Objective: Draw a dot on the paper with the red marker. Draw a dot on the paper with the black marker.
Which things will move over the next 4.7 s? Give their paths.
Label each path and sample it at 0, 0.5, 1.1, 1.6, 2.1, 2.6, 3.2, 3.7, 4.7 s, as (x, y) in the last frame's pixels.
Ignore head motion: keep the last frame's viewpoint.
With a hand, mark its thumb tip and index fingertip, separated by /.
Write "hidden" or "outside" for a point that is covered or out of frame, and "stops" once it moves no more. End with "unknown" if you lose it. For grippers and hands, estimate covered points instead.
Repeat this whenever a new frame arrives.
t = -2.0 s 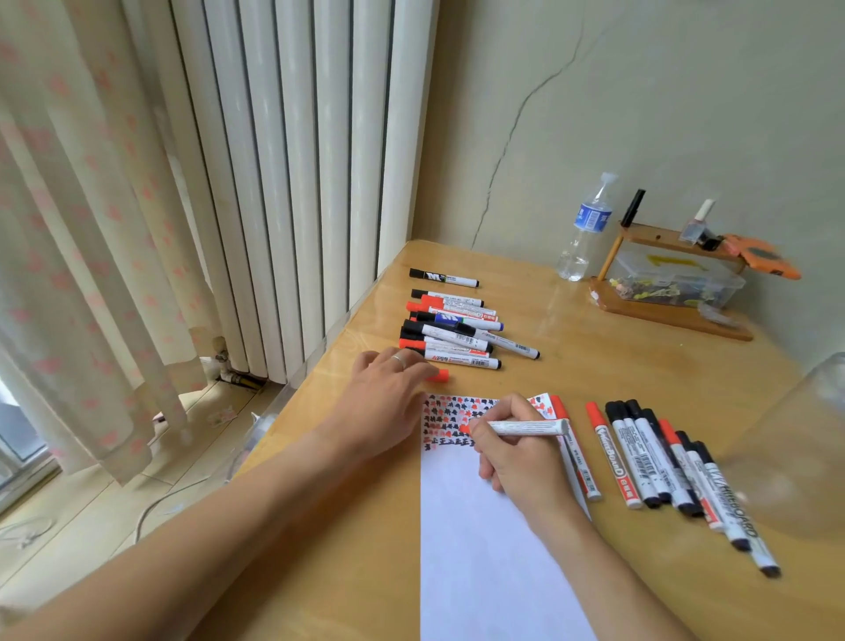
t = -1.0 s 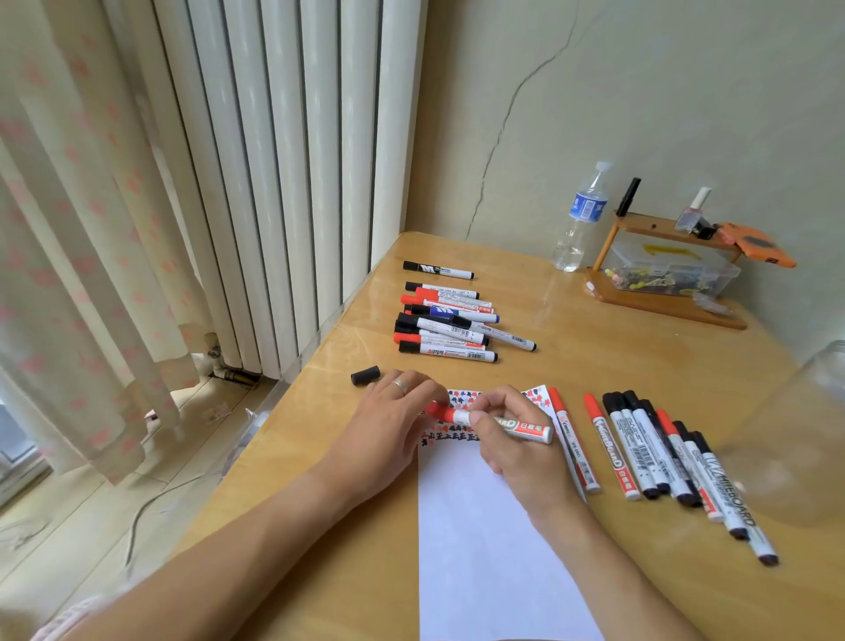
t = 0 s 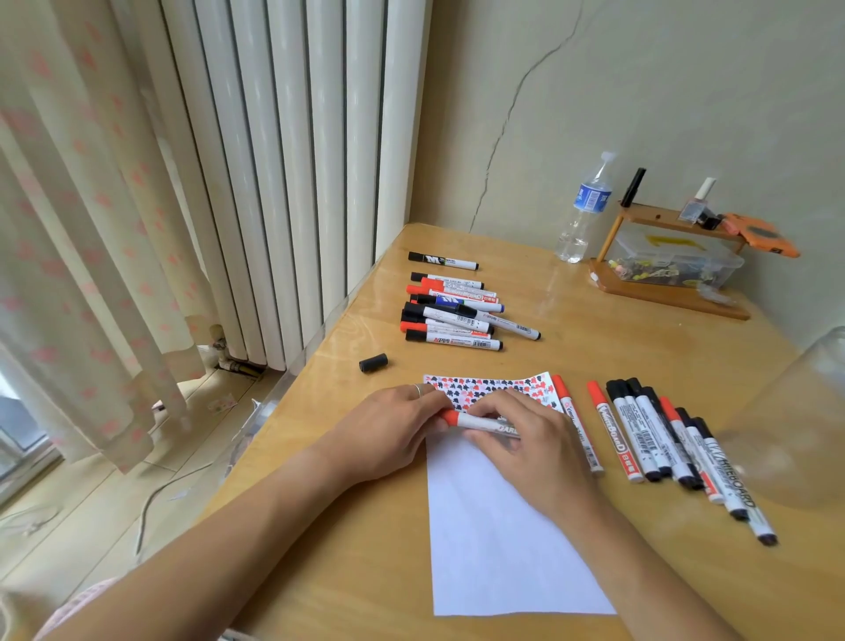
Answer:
red marker with white barrel: (486, 424) (484, 434) (501, 428) outside outside outside hidden hidden hidden
red marker cap: (449, 416) (449, 425) (473, 408) (764, 613) outside outside hidden hidden hidden
left hand: (444, 416)/(440, 416) (441, 424)/(450, 420) (472, 421)/(486, 376) (735, 613)/(745, 589) outside outside outside (562, 474)/(578, 458) (414, 334)/(422, 325)
right hand: (470, 429)/(475, 420) (463, 431)/(474, 432) (500, 432)/(508, 428) outside outside outside outside (617, 482)/(618, 487) (481, 391)/(481, 399)

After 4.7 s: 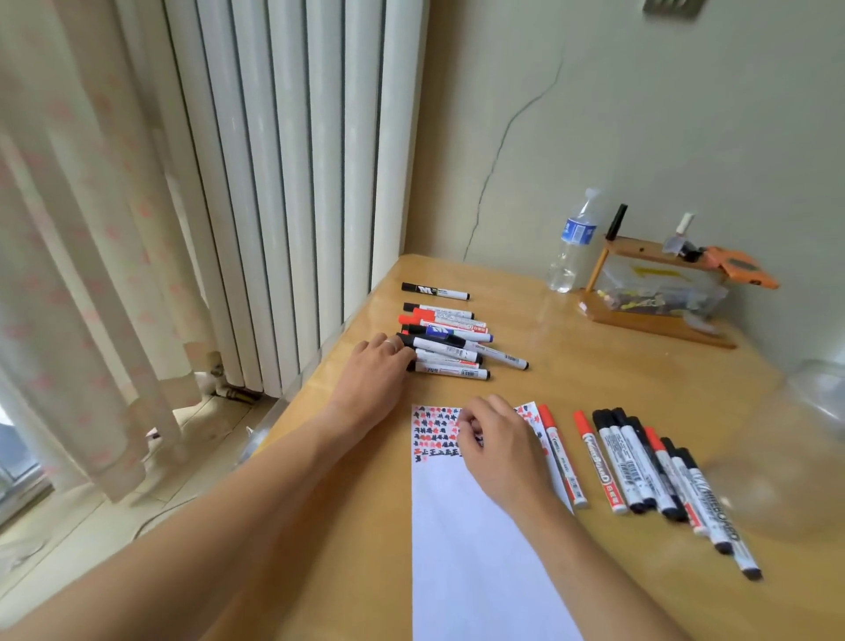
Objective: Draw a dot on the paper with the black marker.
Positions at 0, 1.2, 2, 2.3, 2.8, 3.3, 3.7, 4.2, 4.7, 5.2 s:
black marker with white barrel: (446, 370) (444, 430) (463, 410) (478, 443) (503, 423) (491, 437) stops
black marker with white barrel: (438, 349) (431, 375) stops
left hand: (403, 364)/(411, 354) (443, 417)/(424, 434) (411, 407)/(430, 385) (415, 411)/(435, 399) (426, 424)/(442, 399) (427, 426)/(440, 400) stops
right hand: (467, 421)/(467, 429) (436, 435)/(448, 435) (474, 422)/(465, 405) (480, 413)/(457, 401) (460, 412)/(462, 417) (451, 440)/(459, 449) stops

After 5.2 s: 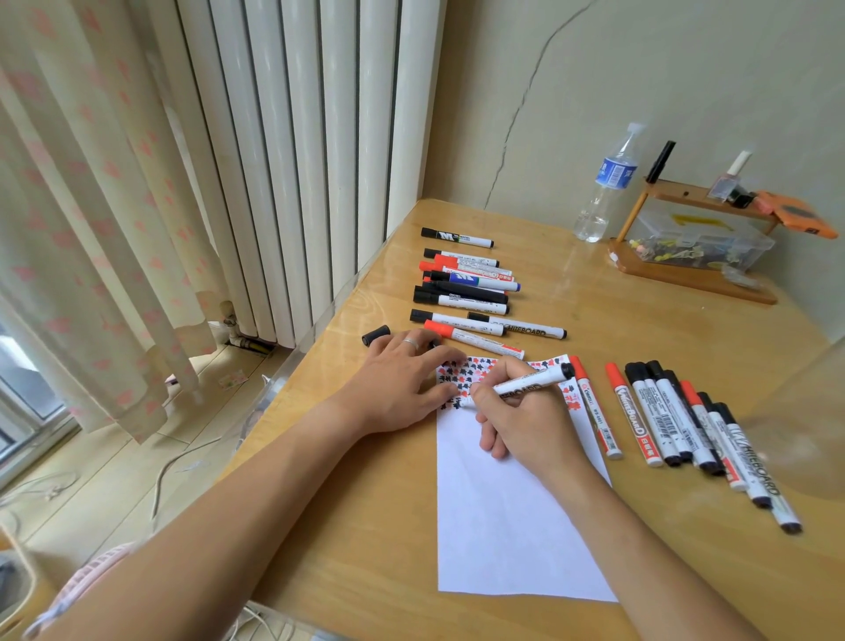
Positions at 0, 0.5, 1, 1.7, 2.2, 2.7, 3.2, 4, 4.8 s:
black marker with white barrel: (518, 386) (518, 388) (546, 378) (509, 378) (486, 387) (485, 394) (487, 396) (572, 387) (610, 415)
black marker cap: hidden (441, 361) (444, 357) (447, 368) (441, 371) (448, 381) (452, 381) (557, 365) (591, 369)
left hand: (457, 378)/(466, 353) (432, 360)/(457, 354) (449, 362)/(448, 354) (462, 375)/(460, 366) (456, 379)/(456, 364) (459, 389)/(464, 369) (456, 389)/(466, 370) (467, 387)/(465, 358) (447, 368)/(460, 357)
right hand: (477, 385)/(485, 396) (473, 388)/(482, 402) (490, 366)/(497, 369) (512, 359)/(480, 367) (477, 394)/(482, 380) (474, 393)/(483, 386) (482, 383)/(482, 395) (567, 385)/(579, 369) (529, 351)/(522, 349)

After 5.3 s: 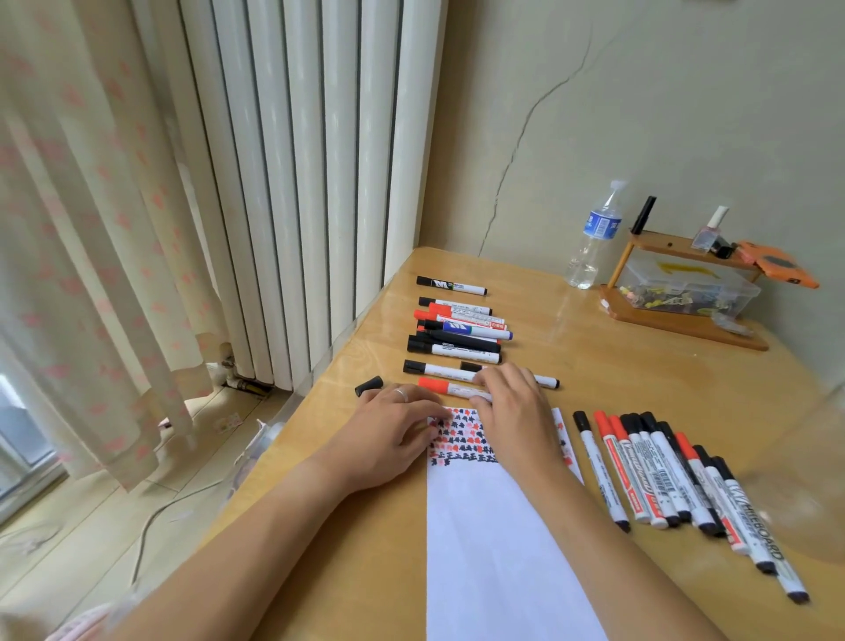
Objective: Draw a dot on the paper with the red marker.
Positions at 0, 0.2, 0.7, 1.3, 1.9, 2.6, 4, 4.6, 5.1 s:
red marker with white barrel: (462, 390) (463, 390) (477, 430) (479, 449) (482, 454) (501, 448) (529, 448) (519, 454) (519, 451)
red marker cap: (433, 385) (435, 383) (451, 423) (462, 439) (464, 442) (438, 398) (440, 383) stops
left hand: (436, 421)/(453, 407) (436, 421)/(452, 412) (452, 416)/(448, 415) (465, 429)/(444, 441) (460, 430)/(448, 439) (443, 401)/(446, 382) (455, 499)/(460, 415) (454, 498)/(468, 429) (455, 497)/(468, 429)
right hand: (477, 398)/(480, 388) (480, 397)/(481, 389) (492, 437)/(490, 433) (461, 450)/(475, 451) (458, 459)/(484, 459) (485, 438)/(494, 440) (490, 436)/(489, 433) (475, 449)/(485, 461) (478, 448)/(486, 459)

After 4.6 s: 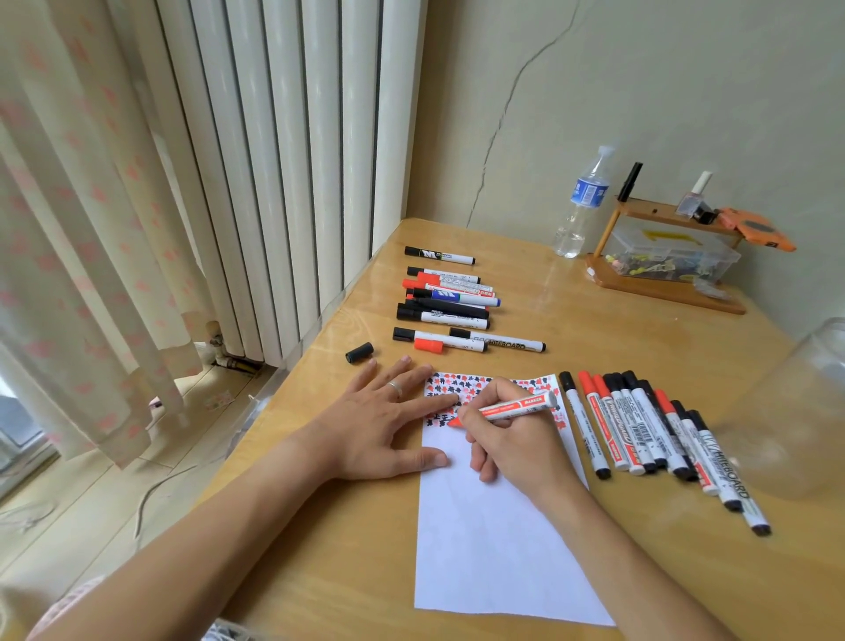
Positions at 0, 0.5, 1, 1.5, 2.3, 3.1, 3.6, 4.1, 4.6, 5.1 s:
red marker with white barrel: (506, 410) (506, 407) (507, 409) (507, 408) (509, 405) (486, 411) (493, 402) (483, 421) (475, 417) (527, 436)
red marker cap: (429, 345) (429, 345) (429, 345) (429, 345) (429, 345) (428, 361) (431, 376) (449, 405) (458, 409) (481, 413)
left hand: (445, 452)/(457, 390) (446, 452)/(457, 389) (444, 450)/(457, 388) (444, 450)/(456, 389) (433, 409)/(439, 385) (421, 356)/(428, 349) (419, 375)/(431, 368) (433, 398)/(449, 395) (444, 406)/(457, 381) (450, 406)/(449, 365)
right hand: (464, 407)/(474, 418) (467, 406)/(475, 416) (465, 407)/(472, 418) (466, 407)/(472, 419) (469, 400)/(475, 414) (498, 401)/(467, 372) (490, 402)/(490, 393) (480, 421)/(469, 412) (450, 413)/(459, 406) (464, 395)/(495, 419)

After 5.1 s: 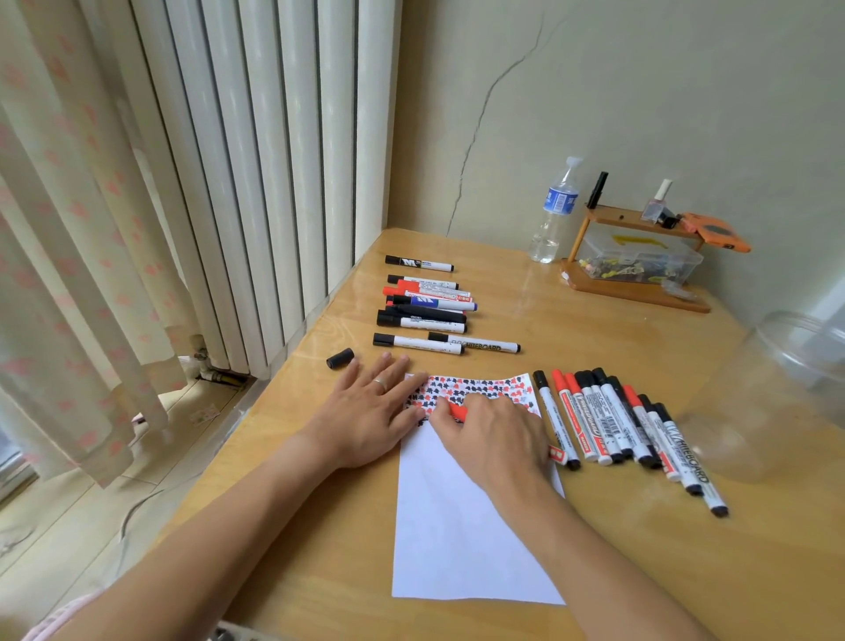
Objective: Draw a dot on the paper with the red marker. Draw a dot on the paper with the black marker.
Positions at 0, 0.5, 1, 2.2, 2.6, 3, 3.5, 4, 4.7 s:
red marker with white barrel: (502, 432) (502, 438) (626, 508) outside hidden hidden hidden hidden hidden
red marker cap: (457, 411) (456, 410) (621, 490) outside hidden hidden hidden hidden hidden
black marker with white barrel: (419, 344) (419, 344) (419, 344) (419, 344) (419, 344) (419, 344) (419, 344) (419, 344) (433, 366)
left hand: (427, 405)/(427, 367) (424, 406)/(427, 368) (464, 408)/(462, 371) outside outside outside/(832, 627) (467, 439)/(478, 414) (356, 351)/(366, 331) (403, 364)/(408, 355)
right hand: (441, 395)/(472, 418) (437, 405)/(469, 406) (617, 504)/(621, 485) outside outside outside (538, 443)/(540, 436) (446, 390)/(447, 393) (446, 385)/(444, 369)

